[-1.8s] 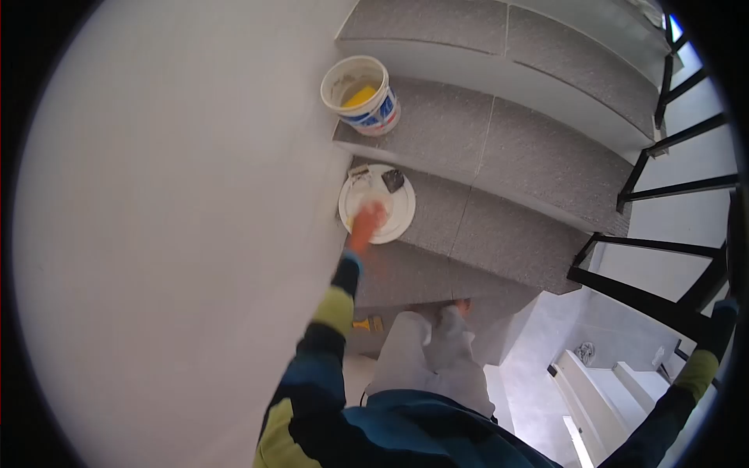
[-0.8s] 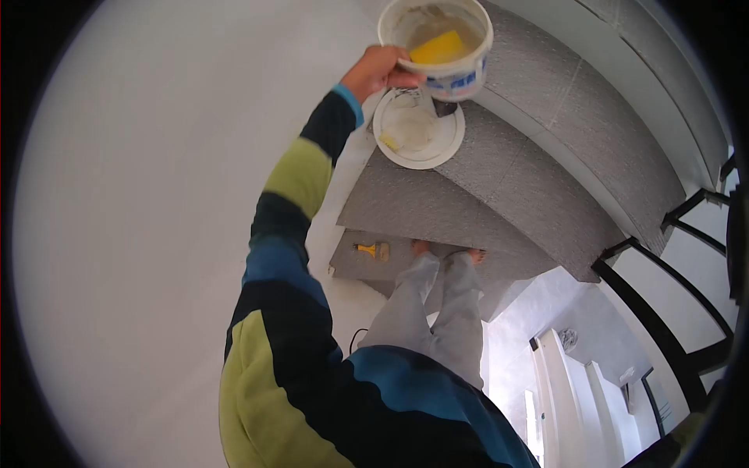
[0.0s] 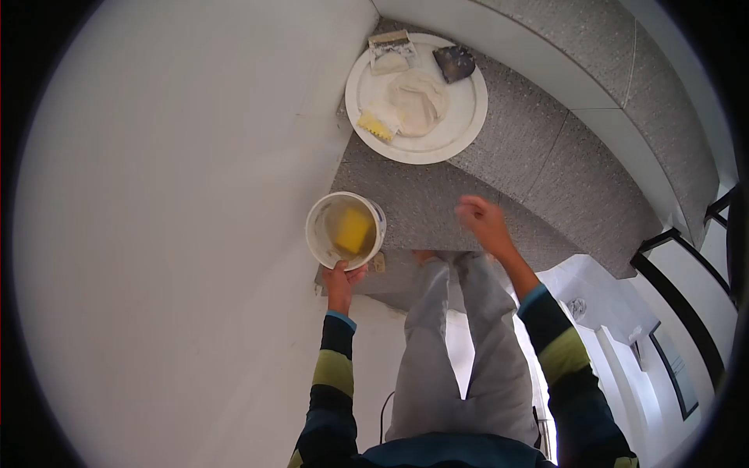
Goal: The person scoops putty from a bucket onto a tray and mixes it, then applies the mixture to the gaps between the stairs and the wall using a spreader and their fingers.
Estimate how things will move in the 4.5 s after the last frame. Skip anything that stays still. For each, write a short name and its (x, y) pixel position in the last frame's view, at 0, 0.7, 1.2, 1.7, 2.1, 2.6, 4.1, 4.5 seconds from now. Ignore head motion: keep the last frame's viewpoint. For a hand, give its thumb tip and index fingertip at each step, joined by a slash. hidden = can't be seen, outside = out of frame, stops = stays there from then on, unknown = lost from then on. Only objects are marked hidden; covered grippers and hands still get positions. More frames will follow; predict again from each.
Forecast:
white plastic bucket with blue label: (346, 230) (336, 218) (319, 207) stops
round white lid tray: (417, 98) (417, 98) (414, 96) (456, 112) stops
yellow plastic spreader: (377, 124) (374, 117) (461, 137) (519, 150) (496, 155) (487, 145) (463, 77) (444, 77)
metal scraper with wooden grip: (391, 50) (391, 50) (391, 50) (391, 50) (405, 86) (406, 85) (412, 93) (429, 91)
left hand: (345, 258)/(344, 249) (336, 245)/(334, 244) (363, 126)/(369, 124) (445, 169)/(446, 175) (392, 85)/(379, 66) (401, 92)/(390, 75) (412, 84)/(406, 84) (423, 73)/(418, 80)
right hand: (464, 209)/(461, 202) (376, 125)/(375, 133) (473, 138)/(476, 132) (524, 151)/(521, 149) (496, 160)/(498, 159) (486, 146)/(488, 148) (477, 71)/(470, 60) (459, 64)/(443, 57)

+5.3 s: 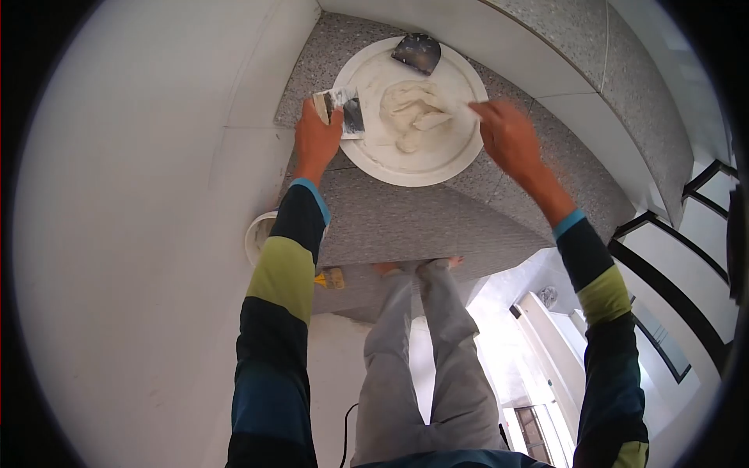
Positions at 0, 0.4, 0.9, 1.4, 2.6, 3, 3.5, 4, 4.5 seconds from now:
yellow plastic spreader: (467, 113) (445, 136) (453, 133) (467, 140) (419, 145) (470, 121) (428, 135) (428, 122) (430, 124)
right hand: (487, 118)/(476, 105) (463, 155)/(463, 149) (476, 147)/(472, 138) (472, 153)/(470, 149) (430, 170)/(427, 162) (476, 119)/(478, 121) (437, 150)/(437, 147) (431, 136)/(434, 136) (437, 133)/(440, 138)

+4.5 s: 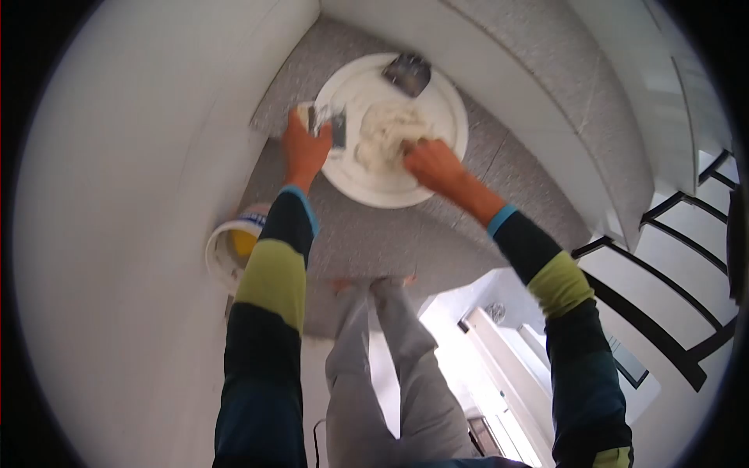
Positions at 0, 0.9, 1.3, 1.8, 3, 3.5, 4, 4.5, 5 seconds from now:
round white lid tray: (391, 130) (391, 130) (391, 130) (391, 130) (391, 130) (393, 130) (440, 185) (534, 244) (535, 241)
yellow plastic spreader: (411, 146) (411, 162) (416, 142) (410, 126) (408, 151) (442, 160) (483, 221) (534, 286) (532, 283)
metal scraper with wooden grip: (325, 126) (324, 128) (326, 128) (325, 130) (326, 127) (314, 123) (362, 172) (514, 224) (515, 214)
left hand: (332, 117)/(309, 105) (326, 121)/(300, 108) (327, 122)/(306, 109) (325, 120)/(305, 108) (329, 121)/(302, 109) (322, 116)/(301, 97) (379, 168)/(369, 148) (534, 219)/(533, 199) (462, 287)/(449, 269)
right hand: (417, 156)/(419, 161) (419, 178)/(418, 175) (433, 154)/(429, 150) (422, 141)/(421, 133) (414, 169)/(414, 165) (450, 167)/(459, 160) (488, 227)/(489, 222) (535, 284)/(534, 282) (531, 282)/(529, 282)

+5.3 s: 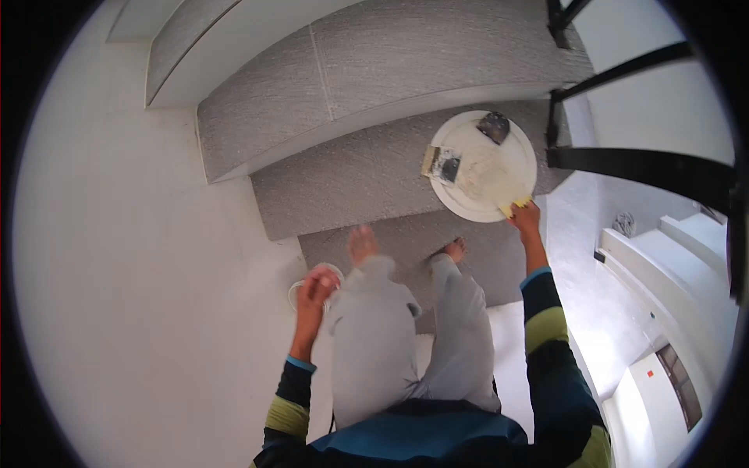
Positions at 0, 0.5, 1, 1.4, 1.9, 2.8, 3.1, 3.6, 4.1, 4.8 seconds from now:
yellow plastic spreader: (514, 205) (488, 221) (493, 201) (481, 195) (512, 205) (491, 205) (488, 206) (485, 196) (498, 196) (483, 195)
left hand: (327, 278)/(327, 267) (403, 167)/(398, 155) (441, 157)/(435, 148) (444, 159)/(443, 143) (330, 205)/(344, 195) (285, 222)/(292, 215) (403, 159)/(403, 147) (442, 151)/(432, 139) stops
right hand: (511, 202)/(513, 200) (486, 222)/(488, 218) (492, 207)/(494, 200) (481, 212)/(483, 204) (510, 209)/(510, 206) (491, 203)/(493, 202) (492, 205)/(493, 204) (484, 206)/(487, 204) (503, 208)/(502, 197) (485, 202)/(488, 202)

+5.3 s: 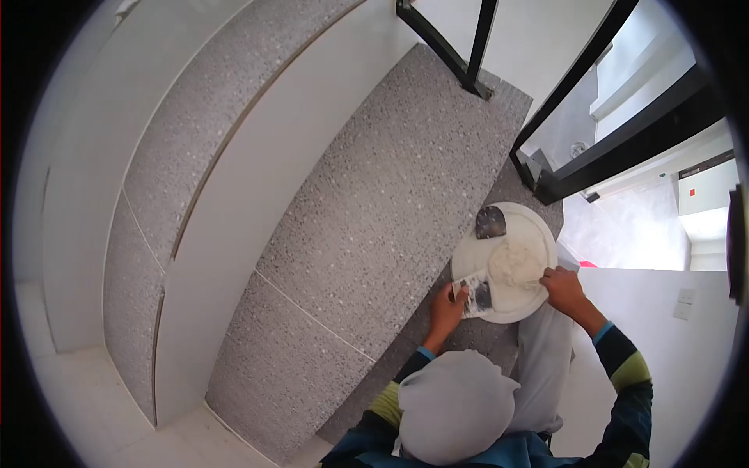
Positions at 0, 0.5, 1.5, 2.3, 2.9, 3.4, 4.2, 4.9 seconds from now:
yellow plastic spreader: (540, 280) (557, 280) (554, 284) (560, 298) (572, 282) (565, 300) (351, 228) (292, 266)
metal scraper with wooden grip: (473, 295) (499, 276) (505, 283) (516, 245) (496, 279) (492, 267) (305, 315) (285, 336)
left hand: (468, 286)/(461, 288) (485, 265)/(490, 260) (492, 255)/(498, 255) (510, 246)/(505, 228) (489, 272)/(494, 260) (479, 251)/(485, 243) (279, 309)/(286, 292) (256, 328)/(260, 312)
right hand: (550, 289)/(547, 286) (557, 284)/(556, 272) (560, 293)/(557, 287) (568, 307)/(562, 290) (567, 295)/(566, 275) (565, 305)/(566, 286) (381, 223)/(362, 220) (313, 274)/(314, 269)

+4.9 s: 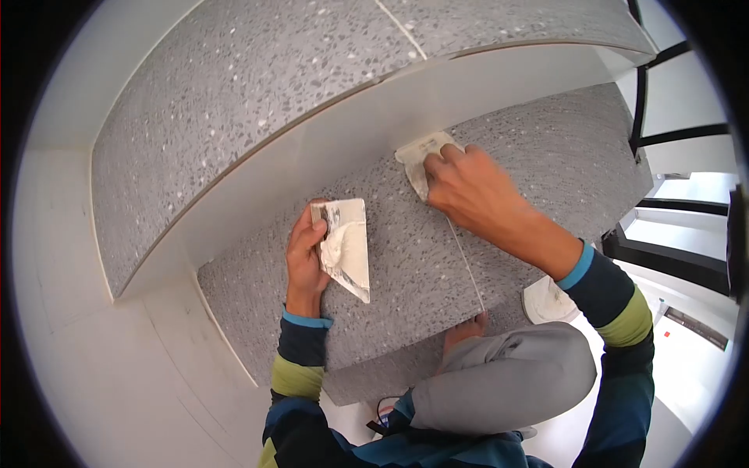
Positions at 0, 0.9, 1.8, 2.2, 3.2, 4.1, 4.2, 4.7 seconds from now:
yellow plastic spreader: (425, 160) (473, 141) (522, 144) (570, 219) (542, 121) (550, 203) (569, 201) (568, 109)
metal scraper with wooden grip: (343, 246) (344, 243) (370, 249) (502, 212) (424, 201) (502, 193) (499, 185) (472, 187)
left hand: (315, 216)/(331, 196) (318, 219)/(330, 198) (348, 228)/(358, 206) (479, 195)/(490, 186) (400, 180)/(404, 161) (486, 168)/(490, 155) (480, 165)/(483, 149) (458, 164)/(460, 145)
right hand: (452, 188)/(455, 183) (500, 155)/(500, 150) (552, 154)/(544, 145) (579, 233)/(570, 217) (566, 133)/(557, 124) (575, 213)/(563, 198) (585, 209)/(573, 197) (582, 125)/(576, 115)

